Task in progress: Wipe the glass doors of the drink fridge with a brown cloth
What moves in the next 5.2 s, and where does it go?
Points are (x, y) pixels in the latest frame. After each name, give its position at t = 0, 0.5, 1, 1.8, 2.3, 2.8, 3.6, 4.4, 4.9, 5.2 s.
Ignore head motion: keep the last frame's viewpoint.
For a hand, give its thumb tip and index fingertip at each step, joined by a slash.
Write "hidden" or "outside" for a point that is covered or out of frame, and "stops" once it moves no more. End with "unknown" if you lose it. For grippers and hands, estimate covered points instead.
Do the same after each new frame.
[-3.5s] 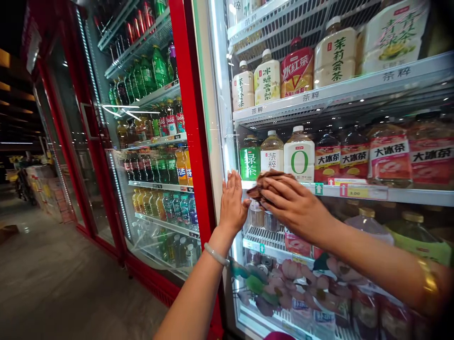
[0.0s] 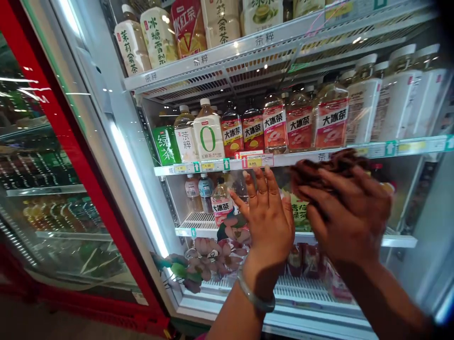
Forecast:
brown cloth: (328, 174) (325, 180) (323, 167) (393, 154) (426, 146) (437, 159) outside outside outside outside
left hand: (278, 197)/(266, 169) (284, 189)/(275, 162) (286, 198)/(289, 168) (294, 193)/(297, 164) (309, 196)/(310, 166) (354, 197)/(349, 161) (395, 207)/(398, 171) (429, 230)/(445, 191) (421, 233)/(428, 193) (423, 228)/(427, 186)
right hand: (309, 198)/(305, 186) (313, 203)/(310, 190) (304, 193)/(297, 180) (352, 189)/(348, 173) (381, 180)/(389, 157) (405, 194)/(403, 175) outside outside/(452, 204) outside/(439, 217) (444, 244)/(425, 224)

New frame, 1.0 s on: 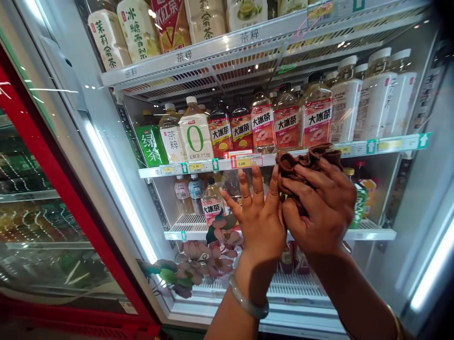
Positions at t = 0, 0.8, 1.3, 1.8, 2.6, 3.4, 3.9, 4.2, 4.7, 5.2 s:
brown cloth: (308, 167) (373, 153) (402, 146) (412, 157) outside (442, 187) (442, 199) (441, 209) (434, 216) (414, 210)
left hand: (275, 198)/(276, 168) (282, 193)/(283, 164) (297, 195)/(295, 166) (338, 196)/(332, 160) (375, 204)/(378, 169) (406, 225)/(419, 188) (399, 228)/(405, 189) (400, 223)/(404, 183) (384, 212)/(389, 183) (379, 232)/(381, 196)
right hand: (291, 193)/(283, 180) (336, 188)/(332, 172) (363, 178)/(369, 156) (384, 192)/(382, 173) (443, 191)/outside (436, 217)/(425, 199) (433, 229)/(414, 212) (419, 237)/(403, 219) (413, 237)/(397, 215) (401, 248)/(390, 226)

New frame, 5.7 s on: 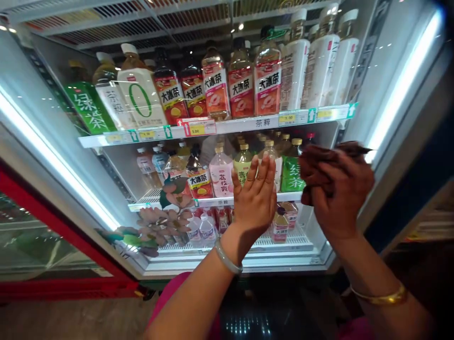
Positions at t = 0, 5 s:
brown cloth: (326, 164) (137, 177)
left hand: (270, 188)/(273, 160) (160, 241)/(142, 193)
right hand: (313, 186)/(316, 167) (153, 205)/(140, 174)

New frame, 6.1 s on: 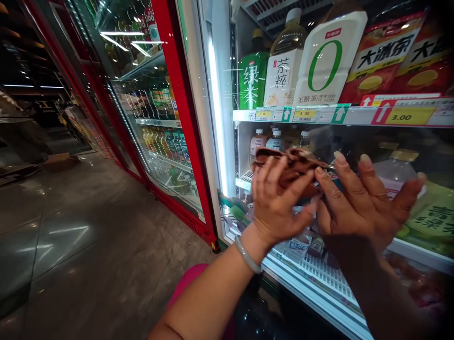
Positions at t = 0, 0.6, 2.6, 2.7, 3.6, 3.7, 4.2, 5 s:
brown cloth: (287, 168) (293, 176) (270, 169) (239, 159) (264, 187) (253, 177) (263, 195) (252, 186)
left hand: (312, 201)/(308, 176) (308, 202)/(315, 182) (275, 189)/(283, 174) (248, 173)/(245, 152) (274, 203)/(282, 189) (261, 196)/(267, 182) (270, 212)/(274, 192) (266, 198)/(253, 176)
right hand: (323, 194)/(324, 171) (319, 193)/(325, 174) (298, 193)/(299, 175) (295, 194)/(297, 174) (290, 195)/(286, 177) (290, 195)/(286, 178) (286, 198)/(282, 179) (305, 217)/(300, 199)

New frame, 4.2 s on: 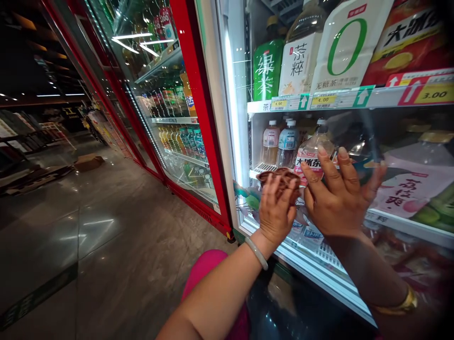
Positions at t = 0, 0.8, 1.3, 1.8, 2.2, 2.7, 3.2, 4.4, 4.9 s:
brown cloth: (279, 182) (269, 174) (326, 184) (358, 183) (424, 202) outside outside outside hidden
left hand: (287, 199)/(291, 179) (282, 186)/(271, 163) (330, 202)/(333, 180) (358, 205)/(373, 183) (426, 237)/outside outside outside unknown
right hand: (304, 184)/(300, 164) (323, 202)/(318, 183) (364, 209)/(366, 186) (410, 213)/(406, 190) outside outside outside unknown

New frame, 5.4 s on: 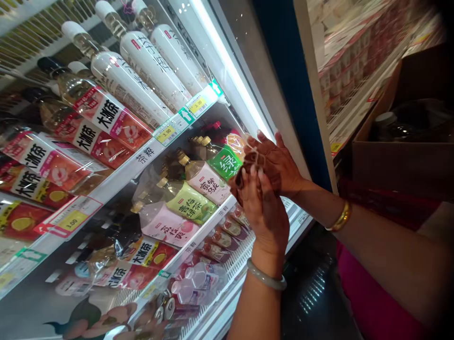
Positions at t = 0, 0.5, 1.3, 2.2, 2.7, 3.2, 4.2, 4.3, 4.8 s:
brown cloth: (252, 179) (258, 165) (286, 149) (276, 95) (276, 69) (270, 59) (264, 75) (262, 93) (243, 57)
left hand: (268, 190)/(262, 175) (272, 179)/(269, 158) (290, 168)/(294, 142) (290, 122)/(298, 92) (293, 102)/(299, 81) (291, 90)/(299, 49) (287, 102)/(290, 93) (286, 122)/(290, 113) (268, 91)/(280, 79)
right hand: (253, 168)/(248, 146) (263, 153)/(257, 132) (299, 121)/(285, 114) (281, 146)/(283, 117) (278, 145)/(276, 119) (279, 140)/(280, 104) (265, 139)/(281, 103) (264, 137)/(283, 99) (254, 117)/(265, 66)

